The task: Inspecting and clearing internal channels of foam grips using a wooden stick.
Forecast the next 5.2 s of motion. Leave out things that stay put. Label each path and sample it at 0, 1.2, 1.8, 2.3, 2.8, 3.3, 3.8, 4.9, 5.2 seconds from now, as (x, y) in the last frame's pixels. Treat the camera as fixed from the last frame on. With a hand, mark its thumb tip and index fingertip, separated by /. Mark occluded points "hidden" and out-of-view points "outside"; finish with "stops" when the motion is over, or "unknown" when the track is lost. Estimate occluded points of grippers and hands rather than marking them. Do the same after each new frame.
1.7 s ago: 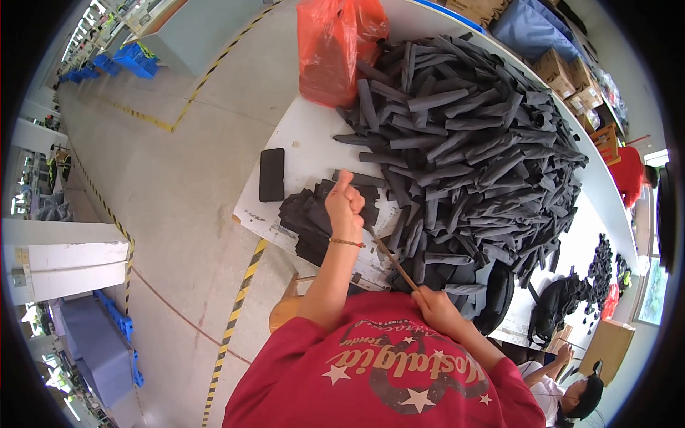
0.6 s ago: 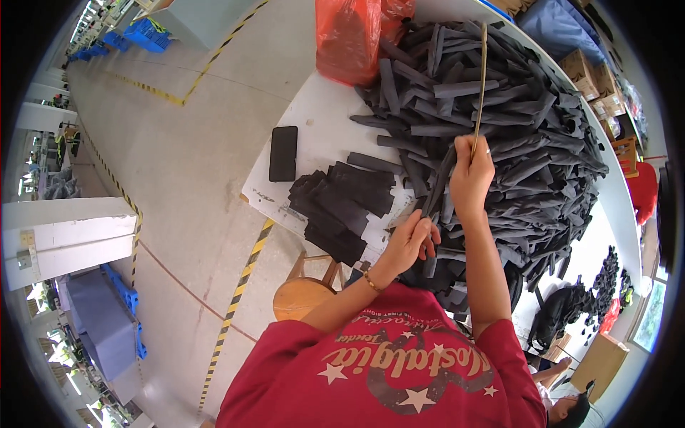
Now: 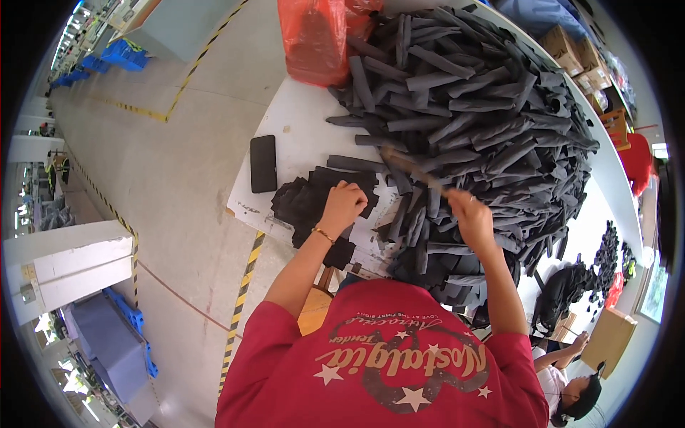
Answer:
wooden stick: (417, 173) (380, 226) (406, 250) (365, 245) (437, 118) (454, 90) (413, 216) (392, 270) (382, 220)
dark gray foam grip sleeve: (359, 190) (365, 208) (362, 202) (376, 227) (418, 196) (443, 134) (463, 74) stops
dark gray foam grip sleeve: hidden hidden hidden hidden hidden (353, 187) (362, 194) (314, 185) (317, 162)
left hand: (364, 207)/(362, 205) (354, 183)/(361, 183) (335, 167)/(345, 170) (349, 191)/(359, 195) (418, 216)/(416, 231) (356, 204)/(357, 200) (360, 198)/(360, 194) (300, 160)/(310, 171) (291, 141)/(302, 144)
right hand: (456, 199)/(453, 190) (390, 240)/(392, 240) (425, 280)/(437, 268) (387, 252)/(392, 236) (435, 163)/(436, 163) (475, 138)/(475, 130) (451, 234)/(450, 227) (407, 273)/(406, 273) (418, 252)/(419, 248)

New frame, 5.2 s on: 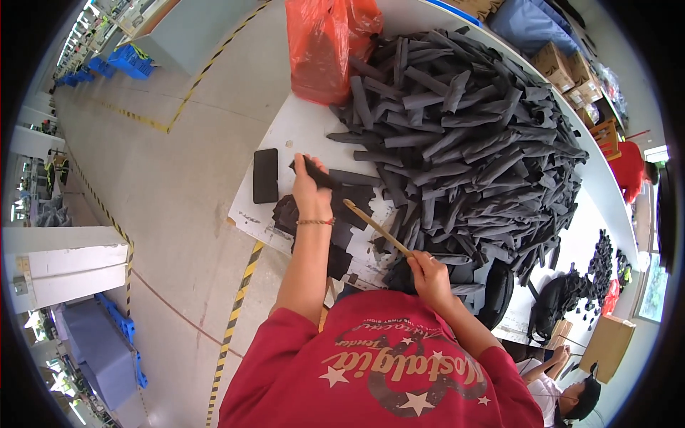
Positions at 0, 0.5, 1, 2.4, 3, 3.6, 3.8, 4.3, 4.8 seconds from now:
wooden stick: (380, 230) (389, 219) (380, 236) (473, 76) (418, 178) (397, 216) (398, 216) (390, 220) (361, 204)
dark gray foam grip sleeve: (318, 174) (366, 192) (361, 205) (429, 166) (454, 56) stops
dark gray foam grip sleeve: hidden hidden hidden hidden (358, 195) (359, 198) (360, 198) (384, 218) (366, 215)
left hand: (295, 153)/(305, 156) (355, 166)/(358, 174) (347, 169)/(353, 179) (411, 230)/(416, 246) (352, 212)/(354, 208) (355, 207)/(356, 198) (355, 207)/(354, 199) (373, 221)/(379, 207) (353, 197)/(363, 195)
right hand: (414, 260)/(415, 257) (400, 235)/(403, 233) (394, 259)/(398, 261) (459, 106)/(463, 115) (446, 211)/(447, 203) (435, 238)/(435, 232) (436, 236)/(436, 230) (407, 230)/(406, 220) (381, 236)/(380, 232)

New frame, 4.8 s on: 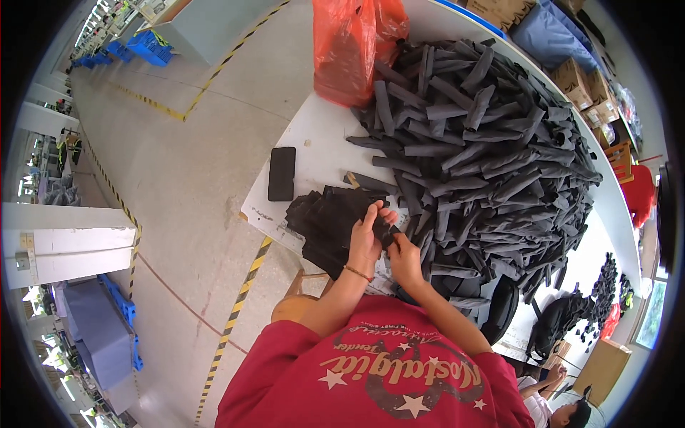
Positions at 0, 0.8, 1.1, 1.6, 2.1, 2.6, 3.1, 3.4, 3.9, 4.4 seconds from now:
wooden stick: (375, 211) (388, 226) (379, 190) (399, 256) (418, 255) (414, 183) (401, 159) (443, 128) (395, 122) (428, 153)
dark gray foam grip sleeve: (379, 223) (333, 178) (371, 192) (383, 226) (383, 226) (383, 226) (399, 216) (408, 200) (395, 206) (390, 208)
left hand: (368, 203)/(377, 202) (328, 161)/(338, 161) (380, 183)/(386, 190) (358, 176)/(364, 184) (354, 190)/(374, 202) (372, 180)/(367, 169) (402, 208)/(403, 203) (402, 211)/(403, 227) (381, 198)/(378, 192) (380, 194)/(387, 196)
right hand: (392, 244)/(391, 240) (413, 258)/(416, 258) (393, 230)/(395, 232) (412, 292)/(416, 293) (434, 289)/(437, 292) (414, 220)/(415, 221) (403, 201)/(405, 203) (416, 176)/(420, 180) (406, 171)/(411, 176) (404, 200)/(403, 200)

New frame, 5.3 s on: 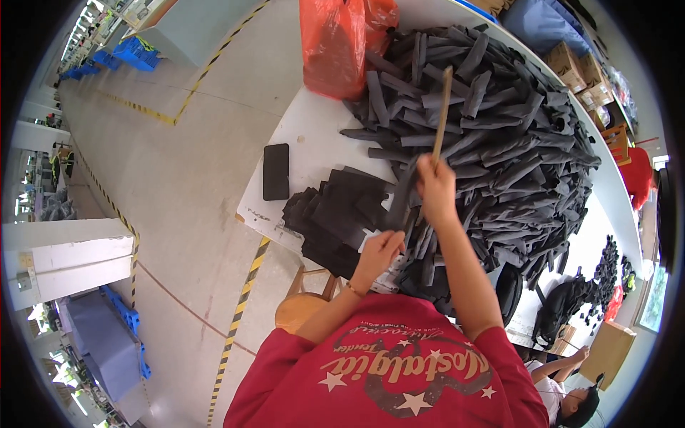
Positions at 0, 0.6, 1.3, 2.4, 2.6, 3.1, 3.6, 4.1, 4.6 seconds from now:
wooden stick: (442, 118) (415, 190) (418, 209) (379, 210) (393, 248) (418, 251) (418, 253) (404, 183) (407, 155)
dark gray foam grip sleeve: hidden (370, 190) (377, 192) (380, 215) (384, 222) (393, 221) (381, 213) (389, 224) (411, 209)
left hand: (400, 231)/(401, 244) (372, 187)/(371, 182) (381, 186)/(381, 181) (374, 194)/(382, 196) (358, 187)/(367, 193) (366, 189)/(383, 190) (355, 181)/(365, 191) (357, 187)/(366, 197) (415, 228)/(415, 236)
right hand: (419, 158)/(417, 164) (441, 214)/(441, 210) (452, 230)/(451, 225) (402, 237)/(402, 228) (402, 263)/(405, 262) (429, 276)/(432, 276) (434, 284)/(445, 279) (406, 224)/(410, 218) (420, 193)/(422, 192)

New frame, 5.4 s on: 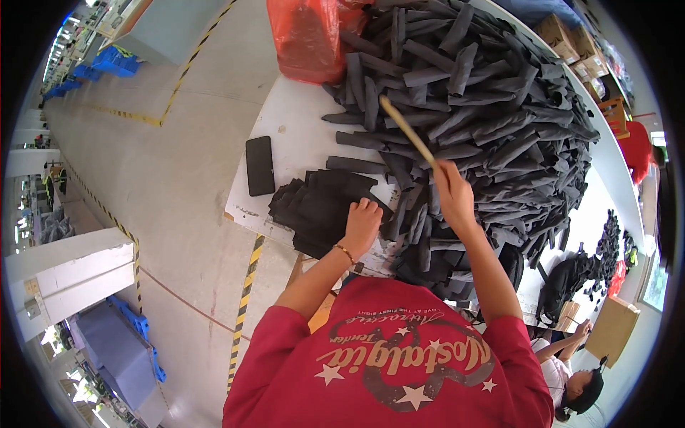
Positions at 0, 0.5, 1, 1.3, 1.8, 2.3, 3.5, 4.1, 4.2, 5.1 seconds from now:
wooden stick: (410, 133) (428, 219) (371, 205) (376, 210) (409, 245) (377, 204) (397, 108) (409, 194) (409, 195) (387, 196)
dark gray foam grip sleeve: (369, 201) (380, 194) (373, 207) (373, 207) (368, 201) (381, 220) hidden hidden hidden hidden
dark gray foam grip sleeve: hidden hidden hidden hidden hidden hidden (358, 183) (355, 183) (355, 184) (400, 206)
left hand: (378, 220)/(378, 216) (378, 205)/(378, 200) (359, 195)/(364, 182) (360, 184)/(365, 185) (347, 171)/(356, 176) (354, 183)/(361, 188) (368, 185)/(365, 179) (363, 180)/(362, 175) (364, 181)/(362, 177) (403, 205)/(403, 188)
right hand: (438, 171)/(439, 165) (466, 239)/(465, 231) (398, 236)/(395, 226) (397, 237)/(399, 236) (426, 274)/(436, 266) (398, 223)/(402, 219) (423, 146)/(425, 143) (454, 220)/(453, 213) (454, 220)/(454, 213) (419, 218)/(418, 209)

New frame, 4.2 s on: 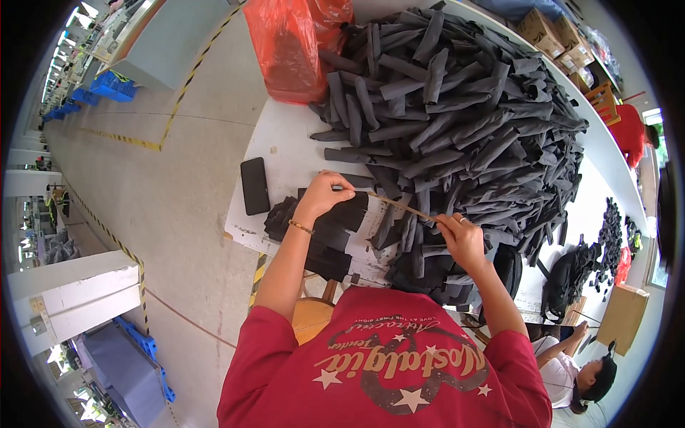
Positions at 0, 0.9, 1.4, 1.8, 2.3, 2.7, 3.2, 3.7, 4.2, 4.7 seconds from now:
wooden stick: (396, 204) (374, 208) (363, 206) (390, 229) (381, 218) (357, 187) (387, 266) (379, 186) (428, 64) (402, 219)
dark gray foam grip sleeve: (345, 198) (387, 217) (361, 209) (285, 174) (315, 180) (349, 189) (312, 191) (372, 212) (383, 156) (376, 147)
left hand: (352, 195)/(350, 191) (389, 214)/(388, 198) (350, 193)/(357, 190) (286, 158)/(295, 166) (305, 164)/(314, 164) (348, 176)/(355, 184) (276, 156)/(287, 164) (352, 189)/(357, 187) (379, 251)/(380, 259) (339, 237)/(337, 237)
right hand: (441, 225)/(441, 218) (406, 226)/(406, 218) (389, 235)/(392, 234) (411, 267)/(413, 266) (410, 244)/(412, 242) (380, 221)/(382, 222) (414, 284)/(418, 281) (390, 214)/(394, 212) (406, 111)/(410, 116) (424, 230)/(423, 223)

